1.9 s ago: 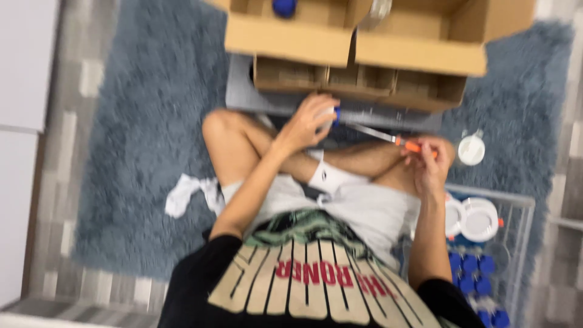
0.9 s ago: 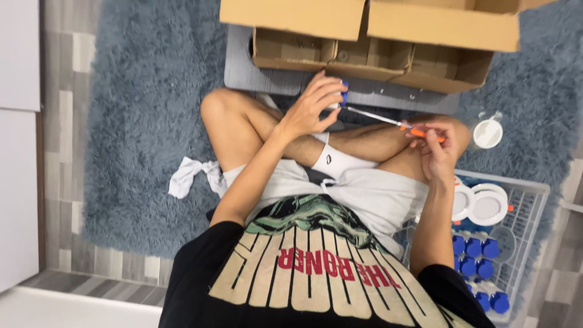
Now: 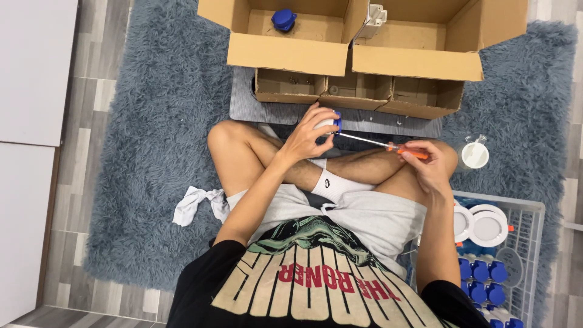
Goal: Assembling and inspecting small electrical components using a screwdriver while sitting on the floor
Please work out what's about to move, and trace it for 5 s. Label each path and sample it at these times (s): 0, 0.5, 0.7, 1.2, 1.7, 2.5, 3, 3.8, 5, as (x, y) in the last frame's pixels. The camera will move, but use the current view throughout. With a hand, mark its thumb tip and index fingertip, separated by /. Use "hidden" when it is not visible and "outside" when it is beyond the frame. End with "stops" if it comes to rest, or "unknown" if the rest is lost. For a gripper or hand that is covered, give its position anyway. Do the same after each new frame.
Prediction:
orange-handled screwdriver: (393, 148) (390, 150) (392, 149) (394, 151) (394, 152) (359, 194) (341, 204) stops
blue socket with flip lid: (337, 121) (337, 124) (337, 125) (337, 123) (340, 121) (335, 126) (333, 120) (325, 118) (317, 134)
left hand: (334, 134)/(338, 130) (332, 136)/(337, 131) (331, 136)/(337, 131) (334, 135)/(335, 131) (340, 135)/(345, 132) (330, 122)/(331, 116) (319, 139)/(339, 125) (323, 134)/(332, 112) (332, 145)/(318, 128)
right hand: (402, 155)/(406, 144) (403, 149)/(405, 144) (404, 150)/(405, 143) (407, 153)/(405, 146) (408, 153)/(405, 147) (365, 196)/(362, 190) (345, 211)/(340, 204) (356, 176)/(353, 165) (408, 122)/(400, 117)

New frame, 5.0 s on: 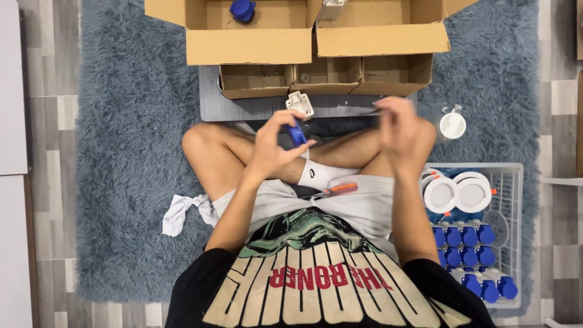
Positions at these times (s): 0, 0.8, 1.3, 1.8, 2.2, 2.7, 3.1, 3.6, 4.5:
orange-handled screwdriver: (332, 191) (332, 191) (332, 201) (364, 167) (351, 169) (351, 173) (351, 175) (338, 183) (330, 182)
blue socket with flip lid: (296, 134) (281, 140) (272, 141) (267, 141) (275, 145) (278, 148) (278, 148) (279, 150) (268, 148)
black ring gasket: (368, 113) (383, 76) stops
left hand: (313, 143)/(296, 128) (284, 144)/(276, 132) (260, 141)/(270, 125) (248, 133)/(264, 122) (280, 139)/(282, 135) (286, 139)/(287, 141) (290, 139)/(289, 143) (291, 137)/(289, 147) (282, 136)/(279, 144)
right hand: (387, 109)/(378, 106) (355, 186)/(351, 176) (337, 208)/(335, 201) (365, 177)/(364, 163) (353, 178)/(355, 166) (352, 181)/(353, 171) (352, 184)/(351, 173) (348, 182)/(336, 187) (340, 188)/(332, 184)

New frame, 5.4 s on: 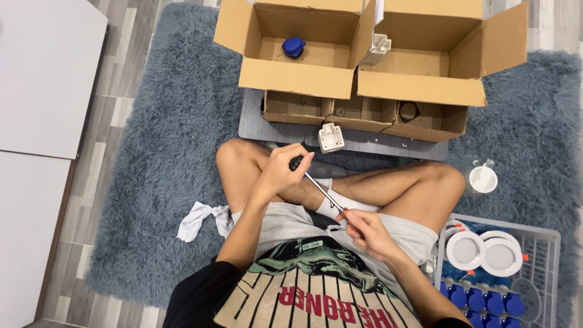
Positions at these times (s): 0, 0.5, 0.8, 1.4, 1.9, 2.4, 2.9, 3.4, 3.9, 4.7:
orange-handled screwdriver: (341, 209) (340, 208) (341, 209) (342, 206) (342, 205) (356, 224) (342, 223) stops
blue socket with flip lid: (297, 163) (293, 164) (293, 163) (297, 160) (296, 160) (281, 161) (312, 176) (329, 188) (327, 196) (324, 199)
left hand: (311, 154)/(306, 165) (307, 154)/(302, 164) (307, 154)/(303, 163) (309, 153)/(305, 165) (306, 152)/(303, 163) (297, 162)/(290, 157) (328, 190)/(324, 167) (332, 179)/(341, 175) (321, 177)/(335, 186) (322, 180)/(337, 195)
right hand: (350, 209)/(346, 223) (349, 211)/(338, 216) (351, 214)/(340, 212) (345, 216)/(342, 207) (341, 215)/(340, 205) (358, 231)/(357, 225) (348, 221)/(352, 214) (319, 201)/(332, 173) (322, 209)/(331, 181) (321, 213)/(331, 187)

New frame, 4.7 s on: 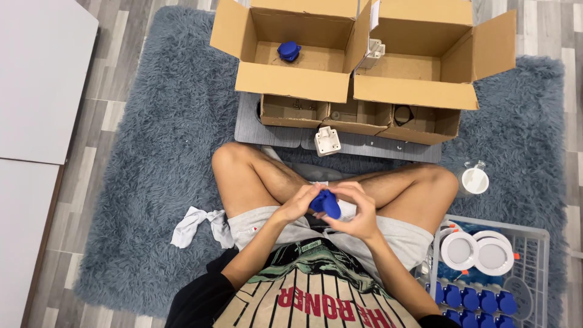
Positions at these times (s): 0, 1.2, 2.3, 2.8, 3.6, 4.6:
blue socket with flip lid: (324, 202) (332, 191) (335, 193) (331, 193) (331, 189) (323, 184)
left hand: (322, 183)/(336, 199) (333, 208)/(334, 174) (334, 208)/(334, 179) (324, 194)/(327, 179) (333, 205)/(334, 176) (322, 176)/(335, 171)
right hand: (322, 217)/(331, 191) (332, 198)/(337, 180) (334, 200)/(337, 180) (332, 203)/(329, 194) (336, 199)/(338, 186) (345, 198)/(344, 181)

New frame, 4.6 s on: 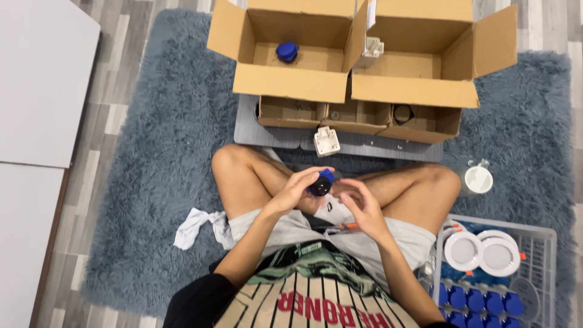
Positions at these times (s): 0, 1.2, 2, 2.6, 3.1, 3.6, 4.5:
blue socket with flip lid: (322, 183) hidden hidden (287, 75) stops
white square socket housing: (326, 141) (326, 141) (326, 144) (333, 146) (337, 147) (338, 150) (336, 153)
left hand: (319, 176)/(332, 170) (323, 159)/(316, 137) (340, 156)/(318, 132) (343, 160)/(329, 133) (346, 160)/(339, 134) (343, 164)/(338, 140) (342, 167)/(338, 141)
right hand: (344, 197)/(342, 180) (368, 161)/(373, 149) (369, 155)/(369, 158) (368, 151)/(368, 151) (368, 154)/(368, 153) (364, 155)/(364, 152) (347, 159)/(343, 159)

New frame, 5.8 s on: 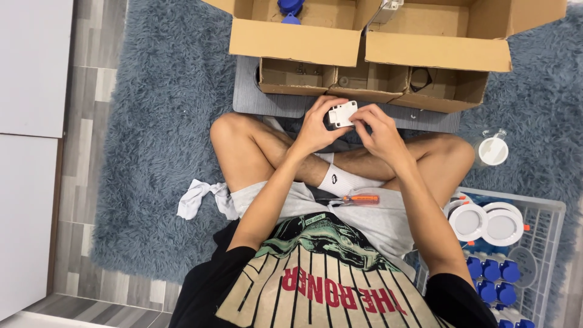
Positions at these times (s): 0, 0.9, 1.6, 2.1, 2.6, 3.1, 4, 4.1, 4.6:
right hand: (356, 121)/(352, 121) (356, 121)/(351, 123) (357, 119)/(352, 124) (357, 119)/(352, 124) (357, 118)/(354, 123) (359, 118)/(356, 122) (346, 102)/(341, 101) (345, 103)/(341, 102) (358, 107)/(354, 104)

